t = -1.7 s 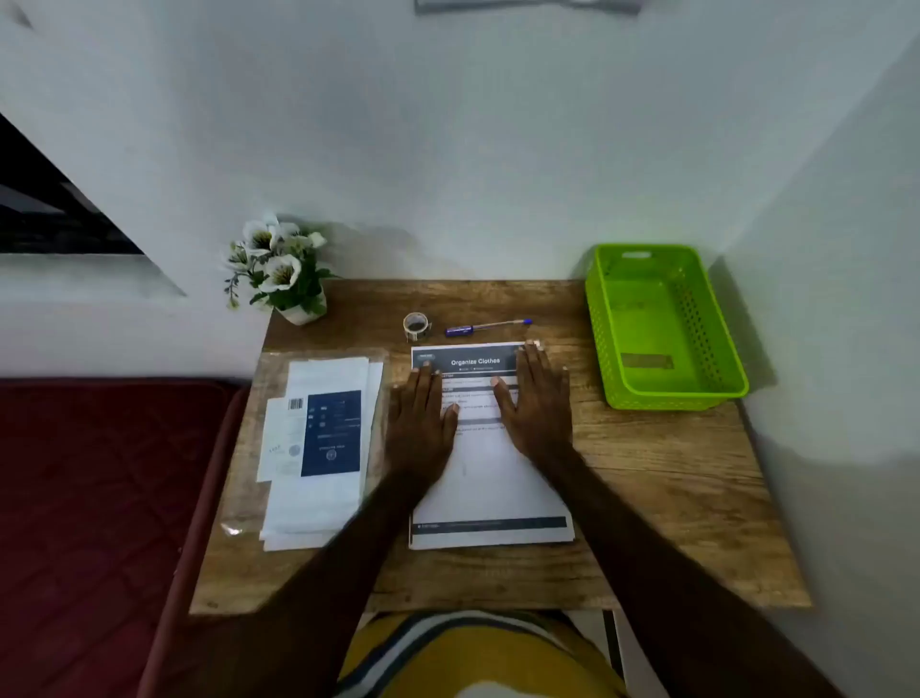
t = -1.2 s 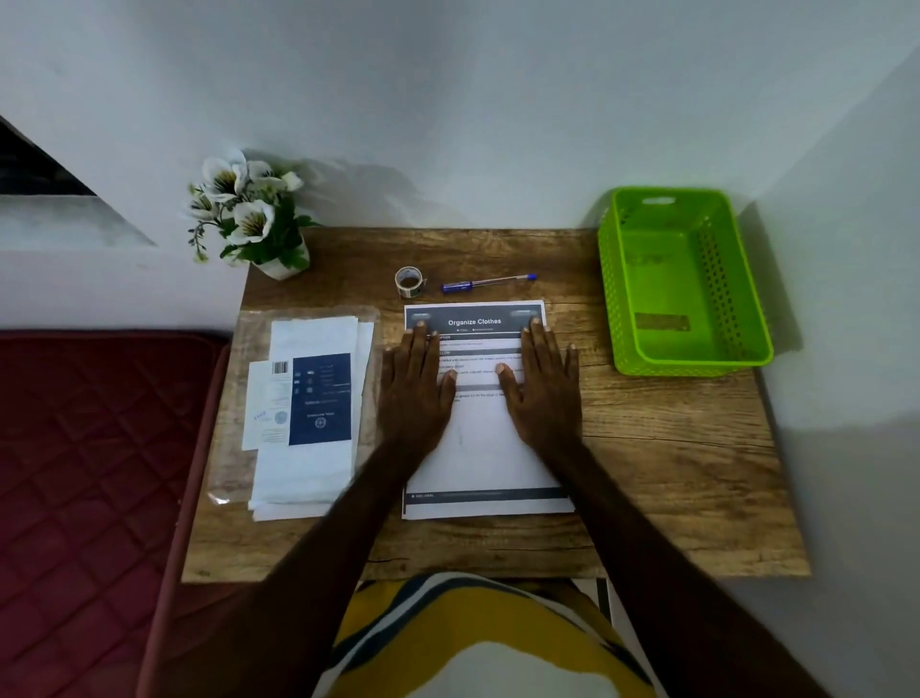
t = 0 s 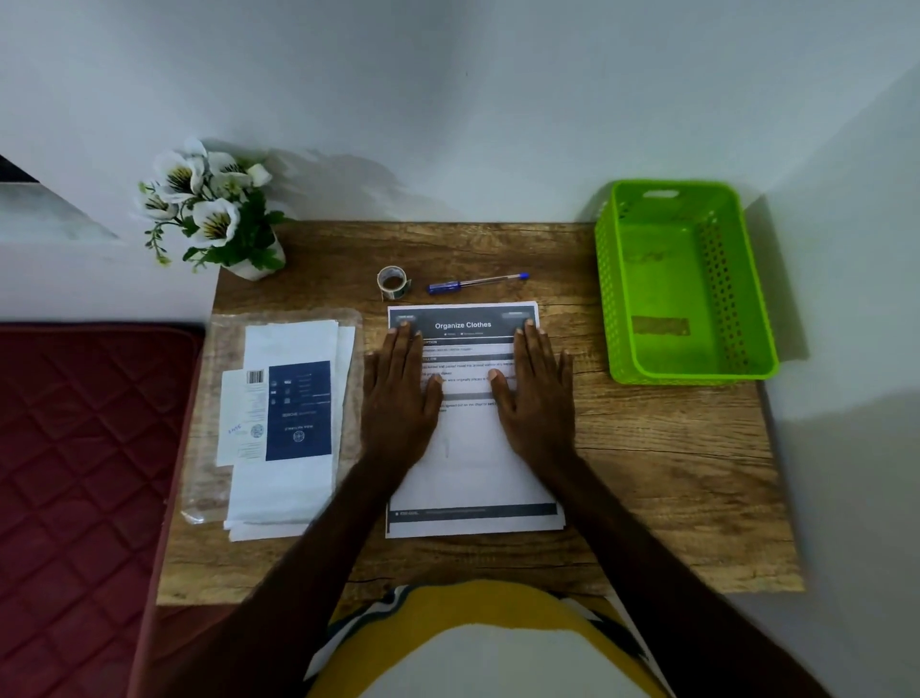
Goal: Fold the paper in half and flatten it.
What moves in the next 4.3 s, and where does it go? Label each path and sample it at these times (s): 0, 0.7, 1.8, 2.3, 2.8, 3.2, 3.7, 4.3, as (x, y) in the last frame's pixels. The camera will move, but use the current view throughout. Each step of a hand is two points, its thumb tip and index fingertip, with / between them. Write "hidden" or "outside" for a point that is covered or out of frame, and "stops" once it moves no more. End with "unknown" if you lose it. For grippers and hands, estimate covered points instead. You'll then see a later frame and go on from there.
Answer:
left hand: (435, 375)/(413, 332) (437, 362)/(387, 308) (429, 357)/(388, 325) (388, 359)/(395, 342) (428, 383)/(425, 348) (428, 385)/(426, 346) (437, 384)/(428, 346) (442, 384)/(434, 330)
right hand: (498, 371)/(524, 331) (469, 351)/(485, 290) (470, 351)/(487, 287) (488, 348)/(482, 332) (487, 385)/(487, 352) (463, 383)/(468, 348) (496, 372)/(509, 338) (468, 379)/(482, 331)

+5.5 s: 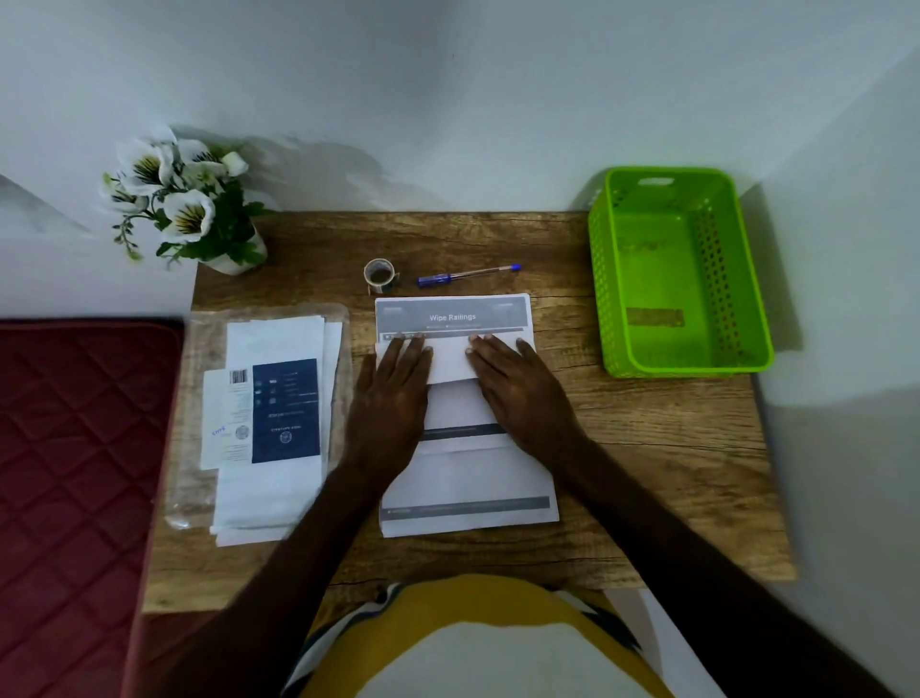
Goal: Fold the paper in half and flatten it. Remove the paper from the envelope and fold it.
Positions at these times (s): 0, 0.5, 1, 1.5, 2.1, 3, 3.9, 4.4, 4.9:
left hand: (417, 391)/(422, 349) (429, 391)/(423, 348) (431, 390)/(425, 348) (444, 390)/(421, 335) (440, 386)/(421, 333) (426, 409)/(426, 362) (426, 404)/(420, 360) (426, 408)/(412, 361) (394, 396)/(392, 354)
right hand: (487, 379)/(474, 350) (465, 386)/(463, 353) (460, 385)/(466, 341) (492, 384)/(498, 335) (488, 375)/(483, 327) (495, 403)/(489, 367) (459, 406)/(473, 357) (496, 401)/(522, 350) (454, 411)/(459, 376)

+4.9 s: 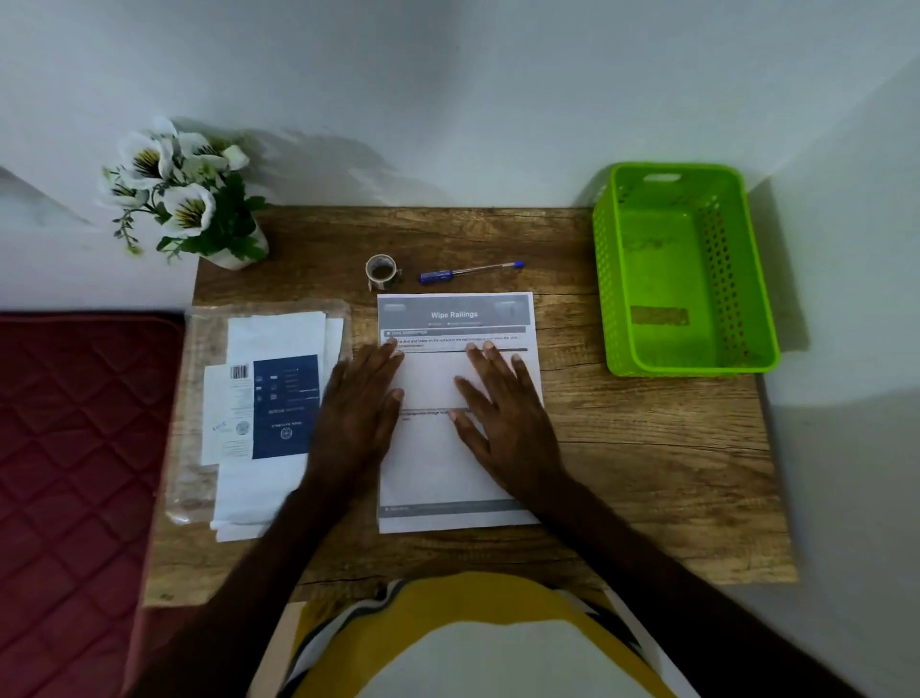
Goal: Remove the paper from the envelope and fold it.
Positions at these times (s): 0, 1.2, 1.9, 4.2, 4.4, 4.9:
long white envelope: (266, 471) (266, 471) (265, 470) (334, 398) (357, 389) (348, 361)
left hand: (396, 393)/(393, 351) (244, 388)/(240, 349) (245, 387)/(241, 350) (218, 305)/(276, 349) (282, 333)/(292, 360) (270, 336)/(266, 334)
right hand: (456, 409)/(461, 374) (316, 515)/(321, 502) (319, 512)/(325, 505) (424, 314)/(420, 315) (422, 356)/(433, 344) (434, 378)/(455, 340)

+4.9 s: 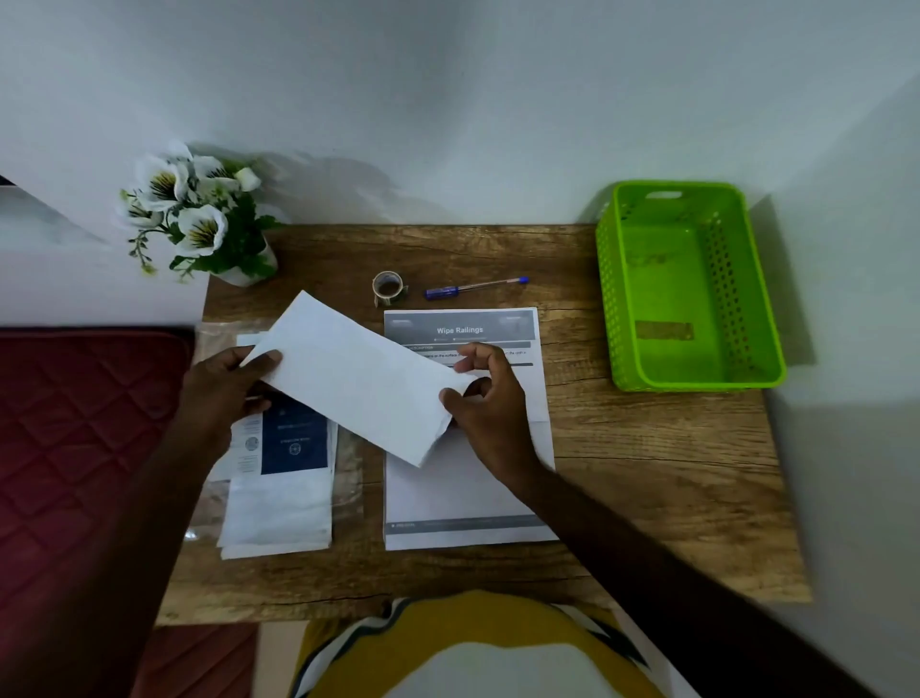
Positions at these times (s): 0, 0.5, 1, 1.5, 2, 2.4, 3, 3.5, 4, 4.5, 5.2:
printed paper sheet titled Organize Clothes: (532, 394) (532, 394) (532, 394) (479, 393) (478, 394) (477, 394) (500, 368) (509, 374) (511, 402) (492, 398) (466, 412)
long white envelope: (355, 379) (351, 377) (343, 370) (346, 374) (345, 374) (345, 374) (336, 370) (332, 370) stops
left hand: (277, 352)/(274, 350) (258, 355)/(223, 346) (420, 420)/(395, 383) (431, 426)/(392, 381) (429, 424)/(392, 383) (427, 425)/(399, 394) (410, 406)/(396, 401) (403, 406)/(395, 408) (399, 405)/(390, 407) (399, 406)/(394, 412) (400, 406)/(397, 413)
right hand: (439, 393)/(460, 356) (437, 391)/(446, 357) (535, 379)/(542, 359) (508, 410)/(534, 358) (508, 416)/(531, 368) (509, 395)/(526, 381) (561, 354)/(554, 357) (586, 356)/(575, 358) (580, 382)/(569, 389) (556, 387)/(544, 390) (527, 420)/(522, 429)

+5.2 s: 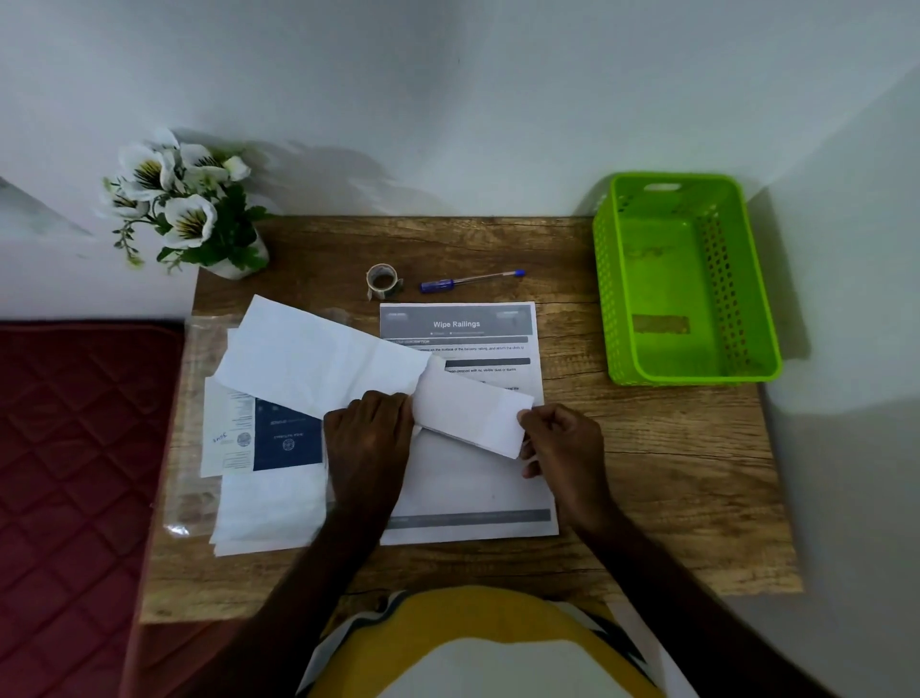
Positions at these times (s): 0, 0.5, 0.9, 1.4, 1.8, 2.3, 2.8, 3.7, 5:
long white envelope: (322, 367) (326, 370) (347, 371) stops
left hand: (396, 401)/(392, 408) (406, 406)/(400, 405) (425, 409)/(419, 419) (417, 407)/(413, 410) (415, 414)/(412, 408) (436, 415)/(422, 404) (436, 423)/(419, 424) (422, 421)/(417, 418) (425, 431)/(416, 423)
right hand: (524, 415)/(519, 425) (481, 398)/(475, 406) (444, 390)/(438, 393) (428, 398)/(430, 365) (447, 396)/(436, 381) (465, 410)/(457, 401) (451, 418)/(440, 391) (433, 388)/(459, 378) (434, 391)/(470, 390)

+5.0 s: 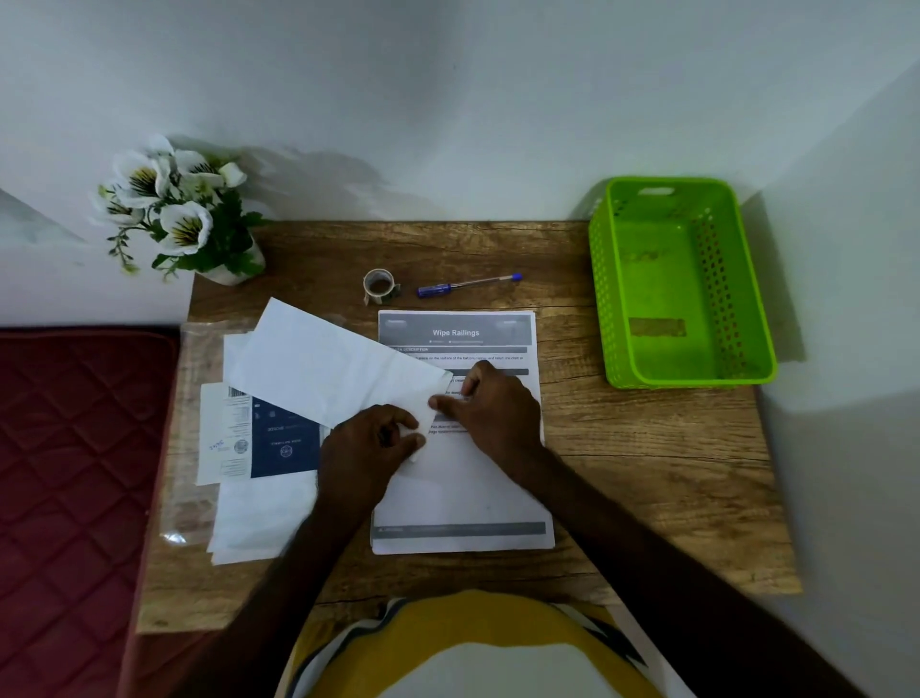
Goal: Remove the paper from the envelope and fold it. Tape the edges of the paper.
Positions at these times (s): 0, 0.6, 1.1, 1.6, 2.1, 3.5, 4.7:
long white envelope: (339, 376) (339, 375) (331, 376) (339, 391) (350, 374) (446, 437) (449, 438)
small tape roll: (378, 284) (378, 284) (378, 284) (378, 284) (378, 284) (378, 284) (425, 322)
left hand: (423, 436)/(414, 428) (413, 448)/(412, 434) (443, 376)/(429, 352) (442, 363)/(447, 363) (434, 296)/(436, 297) (383, 313)/(362, 300) (428, 339)/(424, 330)
right hand: (431, 395)/(467, 394) (436, 398)/(459, 415) (429, 412)/(456, 415) (440, 376)/(436, 380) (446, 378)/(441, 384) (480, 339)/(477, 327) (441, 318)/(441, 303)

